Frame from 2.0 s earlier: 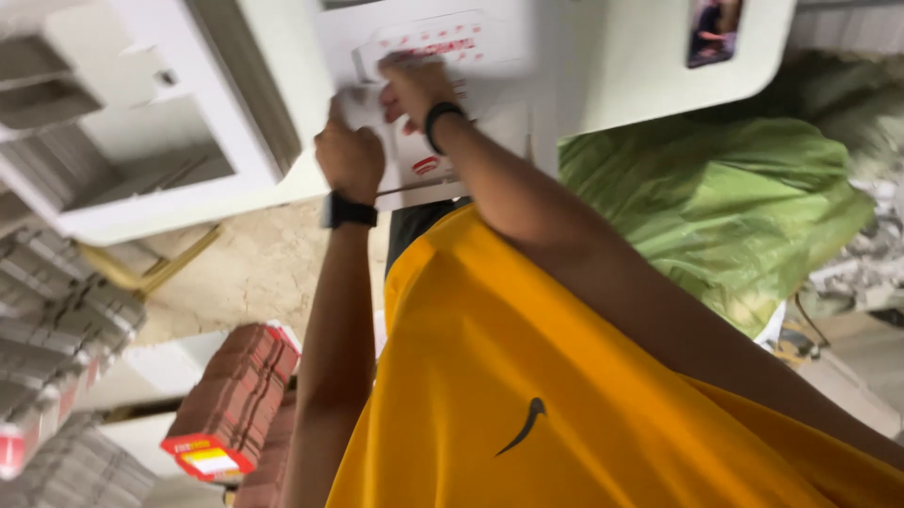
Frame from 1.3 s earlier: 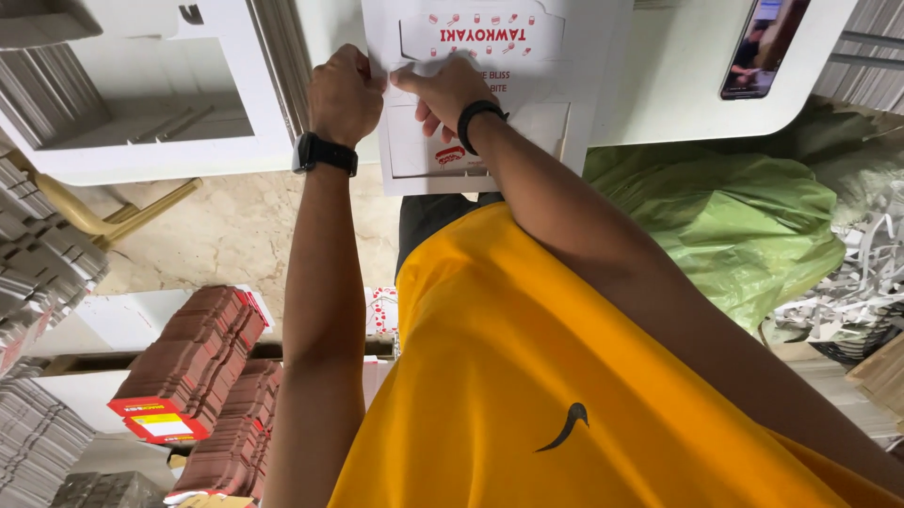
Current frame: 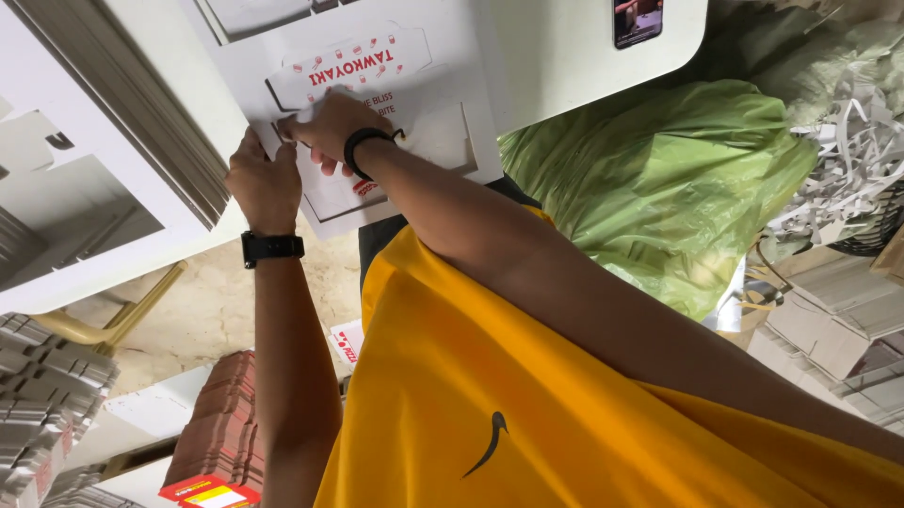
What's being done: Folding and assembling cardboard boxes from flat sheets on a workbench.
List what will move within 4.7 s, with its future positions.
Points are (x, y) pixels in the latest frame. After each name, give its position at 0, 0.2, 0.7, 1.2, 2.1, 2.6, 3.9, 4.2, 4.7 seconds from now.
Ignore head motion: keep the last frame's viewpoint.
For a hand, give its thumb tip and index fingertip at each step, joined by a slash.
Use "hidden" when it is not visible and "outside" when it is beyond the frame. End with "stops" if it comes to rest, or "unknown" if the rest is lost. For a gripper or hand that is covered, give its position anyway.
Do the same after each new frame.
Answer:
white die-cut cardboard frame: (339, 28) (338, 24) (343, 17) (342, 16) (343, 16) (345, 20) (349, 37) (345, 26) (356, 16)
left hand: (284, 143)/(277, 154) (278, 150)/(275, 162) (277, 133)/(262, 131) (276, 138)/(262, 137) (274, 127)/(254, 110) (288, 135)/(261, 132) (297, 166)/(286, 151) (293, 166)/(284, 157) (300, 165)/(259, 158)
right hand: (280, 129)/(318, 136) (277, 128)/(318, 164) (286, 132)/(314, 156) (282, 124)/(306, 146) (284, 126)/(307, 149) (286, 131)/(308, 150) (326, 168)/(349, 142) (323, 169)/(348, 144) (330, 170)/(351, 178)

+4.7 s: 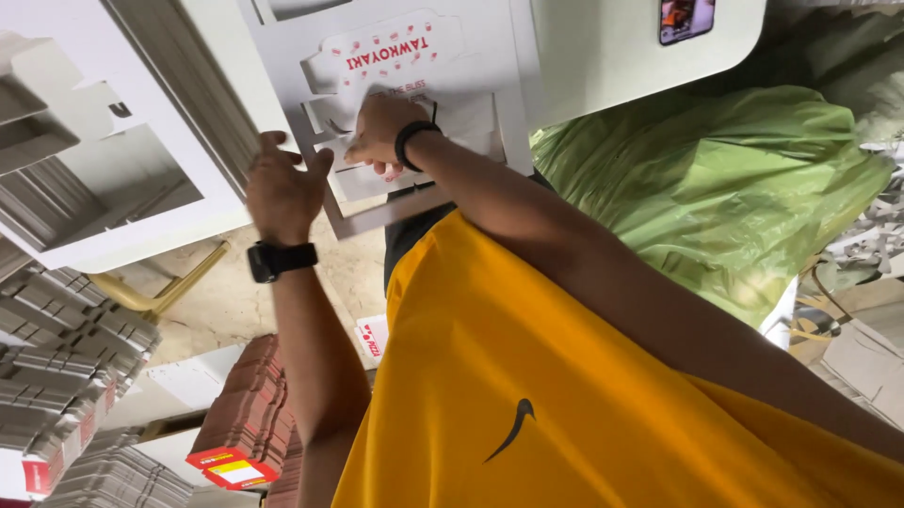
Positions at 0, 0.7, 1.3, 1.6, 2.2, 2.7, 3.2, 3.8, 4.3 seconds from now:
white die-cut cardboard frame: (381, 8) (513, 88) (518, 51) (516, 25) (398, 1) (394, 3) (396, 6) (394, 12) (388, 12)
left hand: (320, 151)/(282, 143) (552, 165)/(533, 156) (612, 234)/(614, 196) (448, 97)/(434, 77) (463, 31)/(339, 41) (459, 33)/(340, 40) (458, 34)/(339, 42) (462, 34)/(339, 45) (446, 50)/(332, 45)
right hand: (350, 159)/(370, 168) (533, 61)/(553, 37) (512, 63)/(555, 7) (503, 56)/(537, 8) (502, 17)/(519, 10) (498, 27)/(516, 18) (496, 23)/(505, 15) (488, 30)/(512, 18) (466, 52)/(480, 32)

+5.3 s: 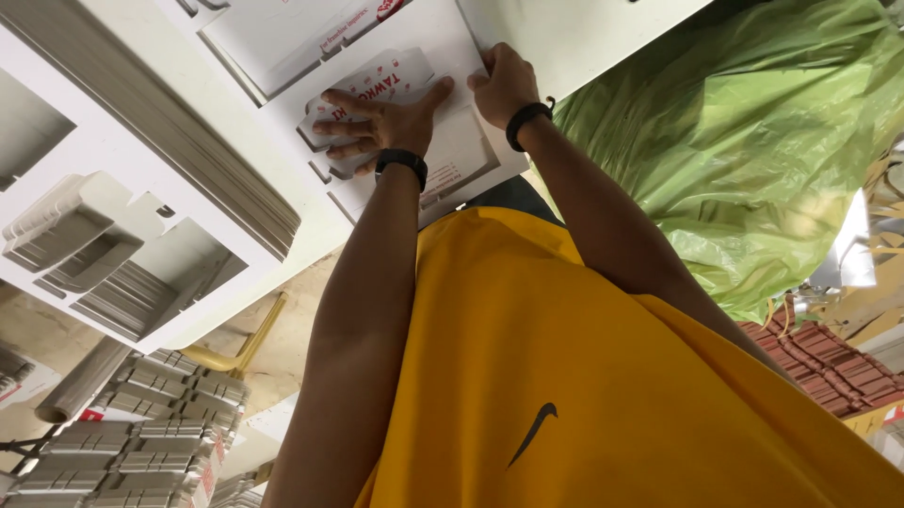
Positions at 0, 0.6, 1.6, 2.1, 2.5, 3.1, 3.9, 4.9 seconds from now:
white die-cut cardboard frame: (363, 51) (361, 49) (361, 54) (352, 48) (345, 50) (352, 45) (340, 45) (346, 36)
left hand: (448, 75)/(323, 99) (451, 77)/(323, 97) (450, 75)/(322, 96) (448, 81)/(320, 95) (443, 83)/(317, 89) (448, 77)/(322, 87) (460, 119)/(354, 71) (465, 122)/(354, 69)
right hand: (476, 77)/(481, 69) (474, 77)/(483, 66) (458, 81)/(473, 76) (450, 97)/(481, 105) (444, 106)/(476, 115) (451, 92)/(483, 110) (443, 96)/(449, 114) (454, 60)/(463, 93)

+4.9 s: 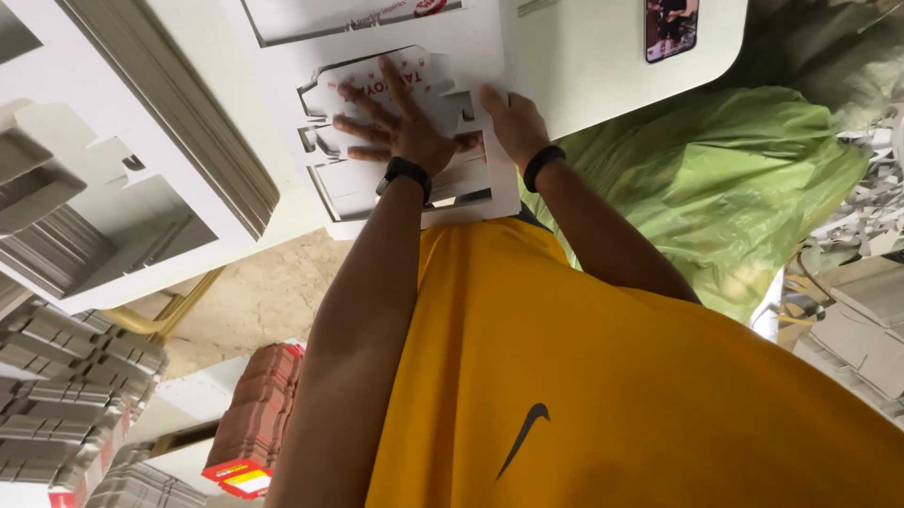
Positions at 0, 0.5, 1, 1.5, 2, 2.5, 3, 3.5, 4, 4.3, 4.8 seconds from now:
white die-cut cardboard frame: (379, 35) (370, 33) (368, 44) (363, 37) (362, 45) (364, 39) (394, 46) (394, 23) (404, 29) (394, 32) (437, 29)
left hand: (473, 144)/(376, 67) (433, 105)/(344, 74) (434, 91)/(334, 86) (435, 90)/(335, 85) (440, 90)/(342, 80) (439, 85)/(341, 82) (447, 83)/(343, 78) (438, 109)/(374, 81) (332, 78)/(297, 33) (312, 88)/(274, 38) (330, 132)/outside
right hand: (481, 87)/(480, 118) (467, 86)/(492, 93) (476, 49)/(456, 79) (476, 45)/(458, 81) (475, 47)/(461, 79) (476, 48)/(463, 83) (511, 38)/(493, 74) (510, 45)/(504, 63) (513, 68)/(494, 89) (521, 67)/(501, 80) (574, 53)/(550, 60)

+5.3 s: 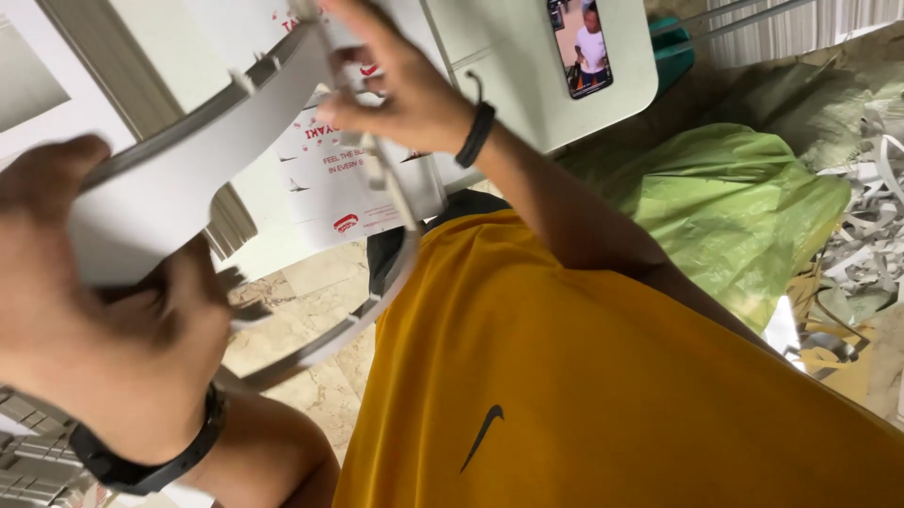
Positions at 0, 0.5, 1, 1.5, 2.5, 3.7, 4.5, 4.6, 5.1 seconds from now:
white die-cut cardboard frame: (233, 134) (240, 200) (224, 180) (227, 130) outside (54, 140) (41, 140) stops
left hand: (152, 238)/(99, 143) (193, 289)/(156, 193) (139, 269)/(108, 179) (129, 215)/(64, 193) outside outside outside outside (257, 254)/(250, 222)
right hand: (319, 115)/(317, 0) (317, 172)/(289, 100) (319, 159)/(312, 93) (354, 122)/(330, 53) (83, 188)/(44, 134) (76, 143)/(86, 102) (62, 154)/(55, 78) (44, 152)/(9, 67) (425, 185)/(449, 168)

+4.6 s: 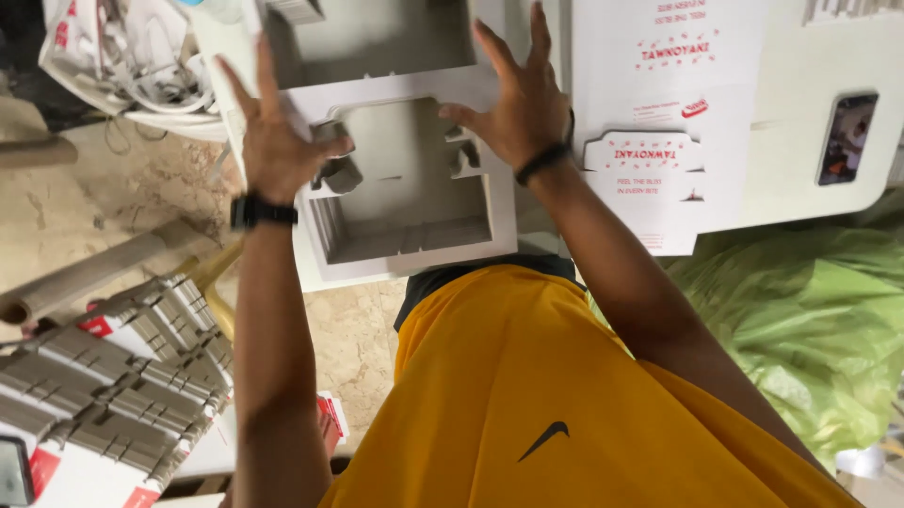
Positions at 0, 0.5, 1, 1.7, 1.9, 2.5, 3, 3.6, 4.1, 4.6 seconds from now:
stack of printed Tawkoyaki box blanks: (641, 190) (641, 190) (671, 187) (678, 207) (682, 203) (717, 188) (719, 171) (742, 158) (783, 150) (783, 152)
left hand: (347, 143)/(253, 34) (580, 253)/(570, 220) (628, 209)/(593, 211) (627, 214)/(600, 187) (631, 218)/(605, 193) (656, 207)/(631, 198) (652, 204)/(624, 198) (683, 190)/(662, 192) (717, 177)/(710, 168) (729, 177)/(707, 171)
right hand: (450, 111)/(478, 30) (677, 220)/(704, 211) (701, 221)/(716, 201) (739, 182)/(749, 155) (744, 174)/(750, 155) (773, 169)/(778, 158) (768, 168)/(772, 166) (763, 167)/(760, 157) (778, 159)/(780, 167) (779, 158)/(781, 166)

